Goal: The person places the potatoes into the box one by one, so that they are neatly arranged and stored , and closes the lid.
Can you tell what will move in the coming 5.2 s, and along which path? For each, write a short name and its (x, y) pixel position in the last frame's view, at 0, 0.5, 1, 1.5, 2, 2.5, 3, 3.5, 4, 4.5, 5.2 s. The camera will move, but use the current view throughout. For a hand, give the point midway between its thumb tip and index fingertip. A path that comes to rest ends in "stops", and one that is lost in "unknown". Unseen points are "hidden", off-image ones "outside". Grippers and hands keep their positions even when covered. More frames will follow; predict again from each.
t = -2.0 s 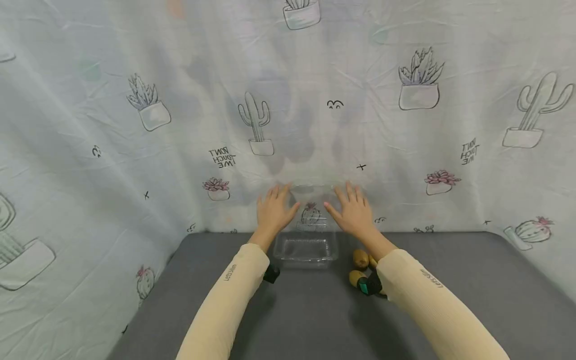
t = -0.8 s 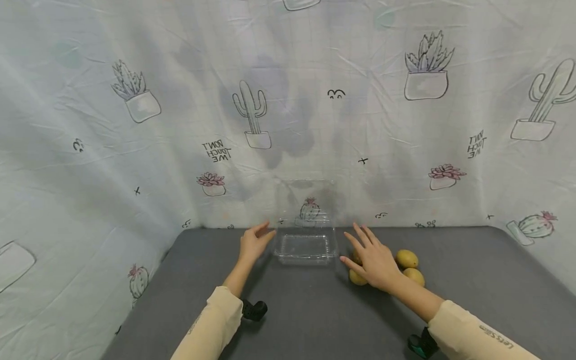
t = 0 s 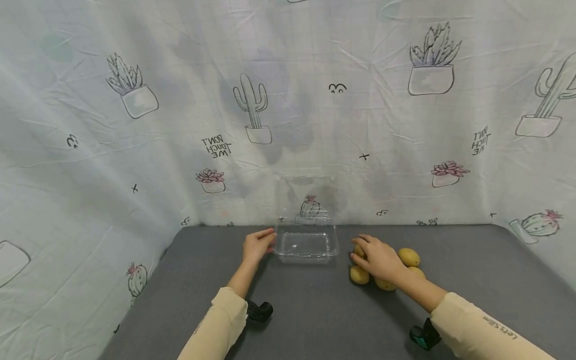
small brownish potato: (359, 251) (359, 250) (357, 249) (354, 249) (353, 250) (353, 241) (348, 222) (326, 223) (298, 231) (293, 232) (288, 232)
right hand: (351, 251) (351, 254) (351, 255) (348, 256) (346, 256) (346, 247) (341, 227) (318, 227) (291, 234) (285, 235) (281, 233)

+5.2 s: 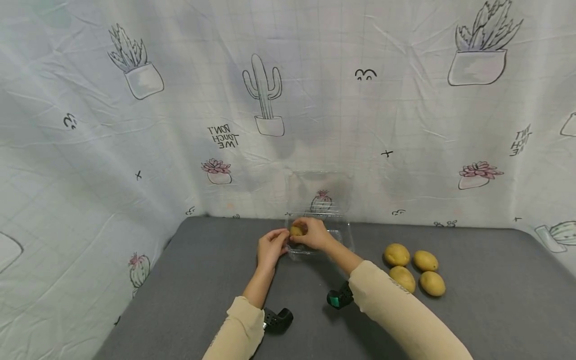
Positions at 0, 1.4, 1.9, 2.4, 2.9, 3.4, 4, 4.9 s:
right hand: (288, 233) (317, 242) (366, 244) (383, 251) (385, 257) stops

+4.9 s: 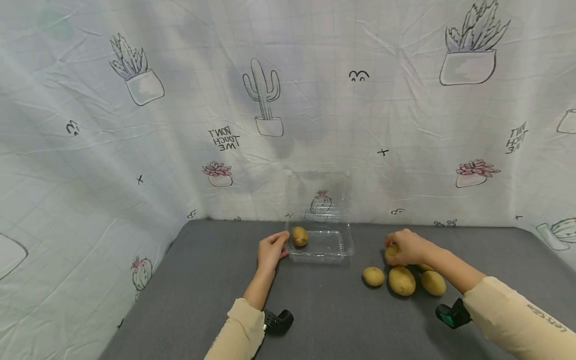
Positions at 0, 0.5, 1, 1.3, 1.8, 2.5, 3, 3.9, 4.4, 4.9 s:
round yellow potato: (393, 254) (389, 247) (368, 237) (351, 229) (330, 233) (316, 238) stops
right hand: (385, 257) (381, 250) (361, 241) (344, 234) (323, 237) (309, 242) (307, 240) (303, 237) (310, 232) (340, 239)

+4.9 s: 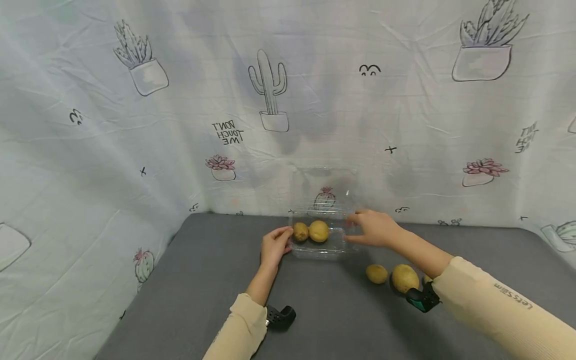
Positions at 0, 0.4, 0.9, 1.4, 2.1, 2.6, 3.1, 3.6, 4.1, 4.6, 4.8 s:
oval yellow potato: (430, 260) (430, 260) (430, 260) (429, 260) (426, 257) (425, 257) (423, 256) (420, 242) (399, 237) (373, 227) (359, 222)
right hand: (345, 236) (388, 248) (408, 255) (421, 259) (417, 257) (418, 259) (415, 260) (409, 246) (390, 241) (364, 230) (353, 227)

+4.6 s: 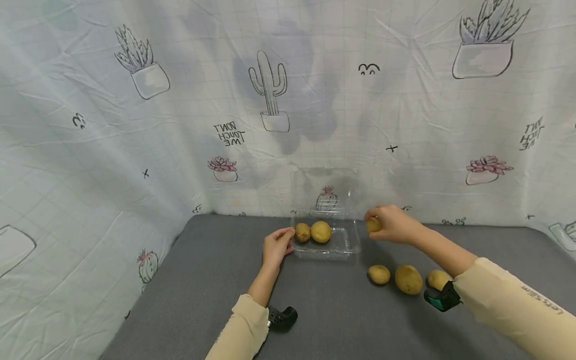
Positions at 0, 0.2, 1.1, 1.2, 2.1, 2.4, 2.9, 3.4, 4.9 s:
oval yellow potato: (374, 226) (361, 221) (339, 229) stops
right hand: (367, 230) (355, 226) (332, 234) (331, 235) (329, 233) (329, 232) (329, 232) (334, 228) (418, 252)

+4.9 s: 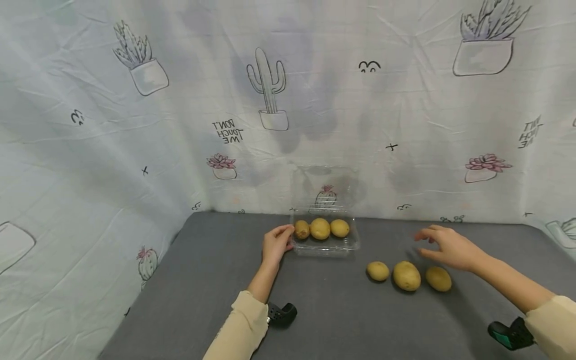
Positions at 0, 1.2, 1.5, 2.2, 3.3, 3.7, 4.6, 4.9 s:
oval yellow potato: (438, 279) (436, 277) (436, 275) (434, 265) (356, 228) (339, 231) (338, 241) (338, 244)
right hand: (416, 250) (427, 281) (426, 281) (425, 272) (349, 233) (333, 235) (338, 241) (338, 240)

